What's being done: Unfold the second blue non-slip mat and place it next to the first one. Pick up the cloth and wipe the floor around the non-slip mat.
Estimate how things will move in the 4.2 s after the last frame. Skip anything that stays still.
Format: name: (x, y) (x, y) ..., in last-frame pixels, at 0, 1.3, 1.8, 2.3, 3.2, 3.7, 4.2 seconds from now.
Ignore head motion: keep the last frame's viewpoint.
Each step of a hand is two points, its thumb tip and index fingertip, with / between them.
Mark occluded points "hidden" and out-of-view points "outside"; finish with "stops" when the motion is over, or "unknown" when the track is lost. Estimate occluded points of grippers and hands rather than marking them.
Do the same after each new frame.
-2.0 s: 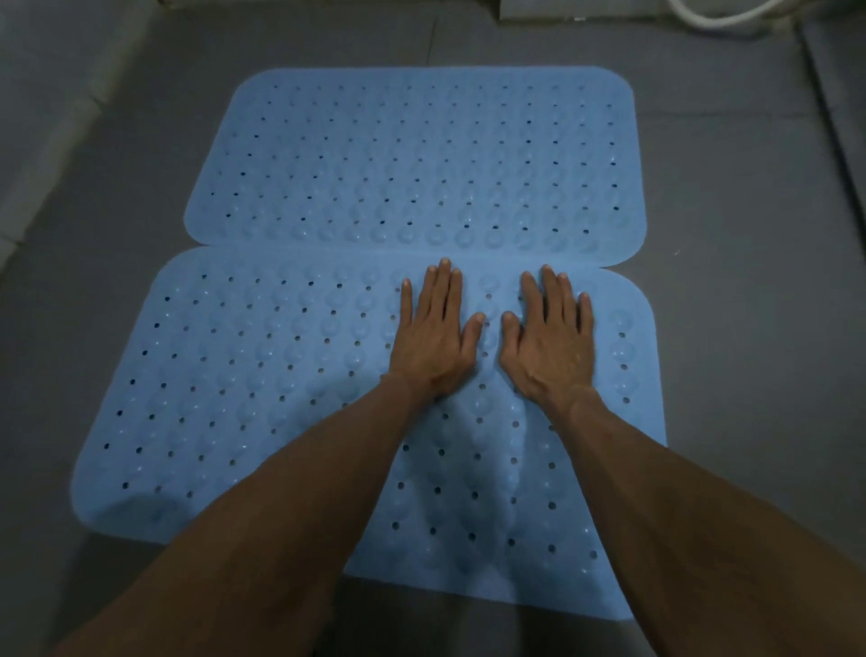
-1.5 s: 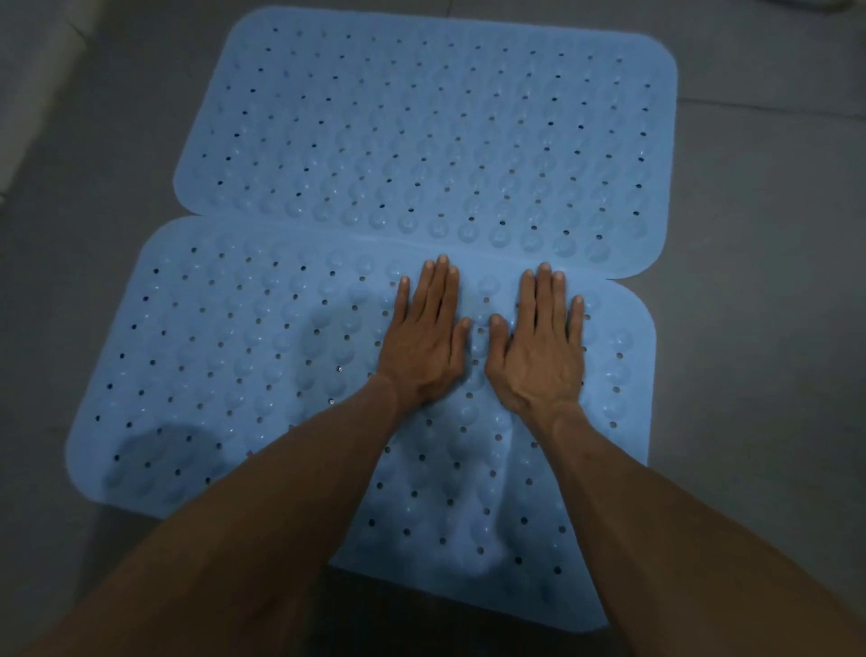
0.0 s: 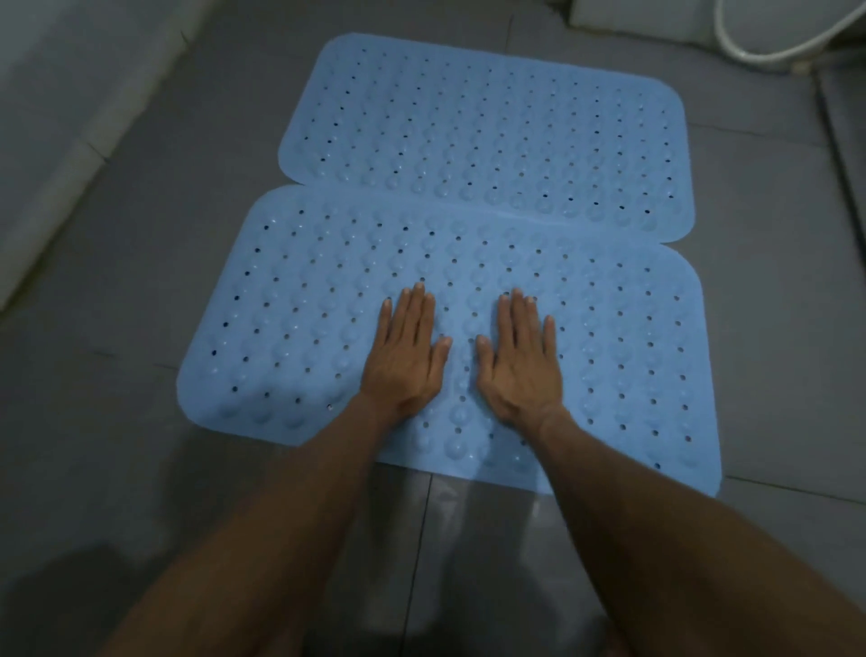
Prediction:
left hand: (442, 340)/(423, 301) (420, 325)/(400, 279) outside unknown
right hand: (483, 336)/(511, 296) (466, 333)/(491, 294) outside unknown

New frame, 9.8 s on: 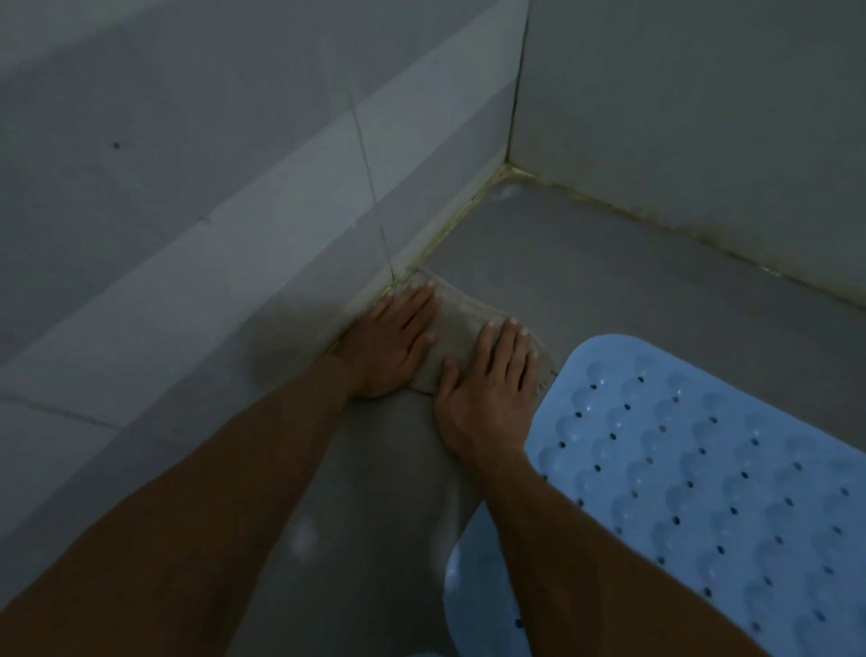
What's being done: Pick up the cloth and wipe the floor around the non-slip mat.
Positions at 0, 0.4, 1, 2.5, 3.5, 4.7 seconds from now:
gray-beige cloth: (456, 339) (479, 306) (624, 264) outside outside hidden
left hand: (429, 334)/(436, 293) (465, 294)/(466, 258) (614, 254)/(607, 220) outside outside unknown
right hand: (453, 361)/(496, 328) (481, 321)/(521, 286) (639, 270)/(666, 242) outside outside unknown

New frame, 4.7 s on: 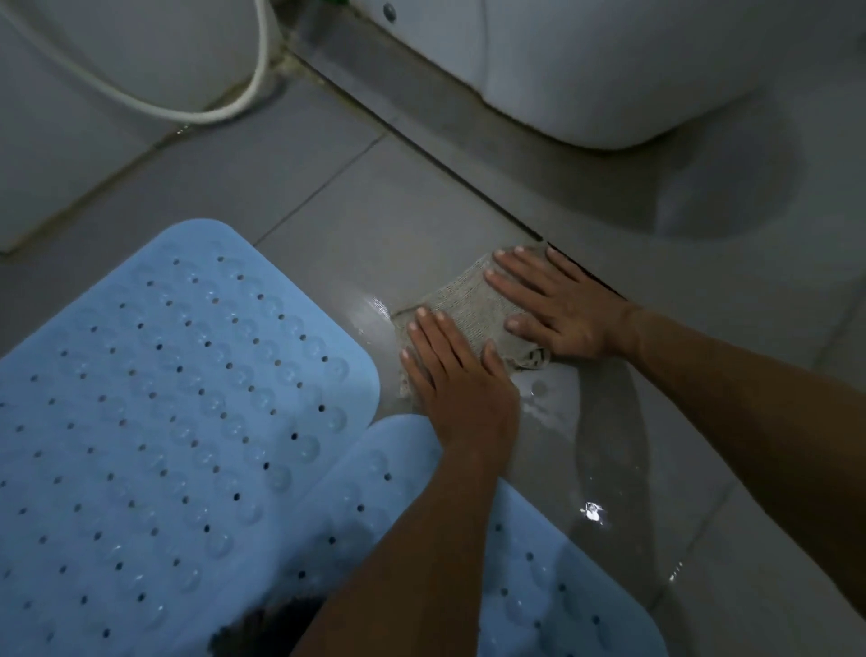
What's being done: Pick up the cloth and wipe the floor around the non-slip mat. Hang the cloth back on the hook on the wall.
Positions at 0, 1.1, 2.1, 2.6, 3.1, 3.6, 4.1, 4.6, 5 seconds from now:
gray-beige cloth: (475, 316) (592, 415) (584, 418) (677, 473) (801, 653) outside outside outside outside
left hand: (485, 344)/(434, 316) (593, 445)/(535, 404) (596, 444)/(538, 400) (686, 503)/(639, 435) outside/(772, 576) outside outside outside outside
right hand: (511, 316)/(492, 265) (628, 422)/(602, 361) (621, 446)/(594, 378) (717, 500)/(712, 433) outside/(857, 624) outside outside outside outside

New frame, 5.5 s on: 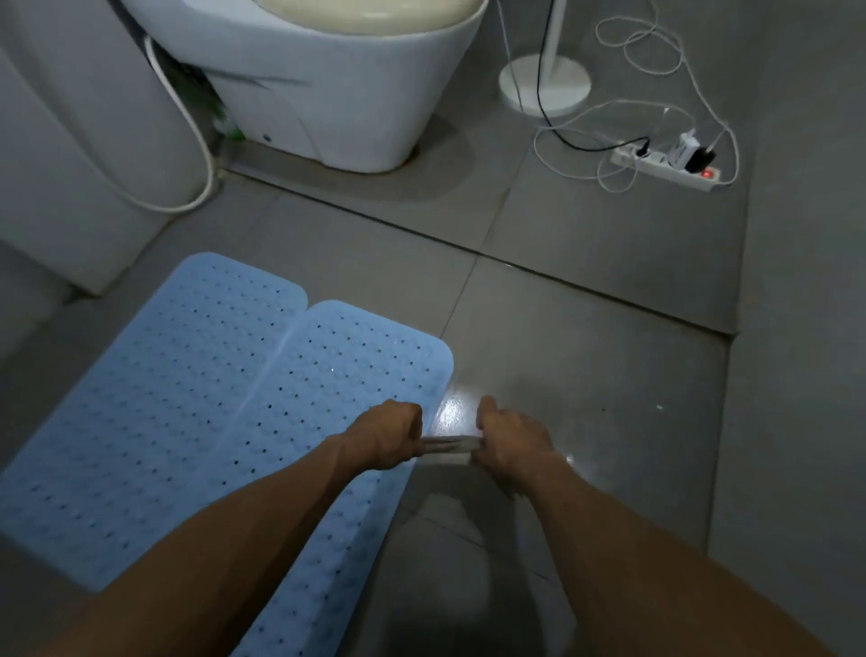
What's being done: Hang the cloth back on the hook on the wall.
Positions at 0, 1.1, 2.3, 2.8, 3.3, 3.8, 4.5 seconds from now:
gray-beige cloth: (451, 448) outside hidden hidden hidden hidden hidden
left hand: (426, 440)/(414, 434) outside unknown
right hand: (478, 445)/(485, 413) outside unknown

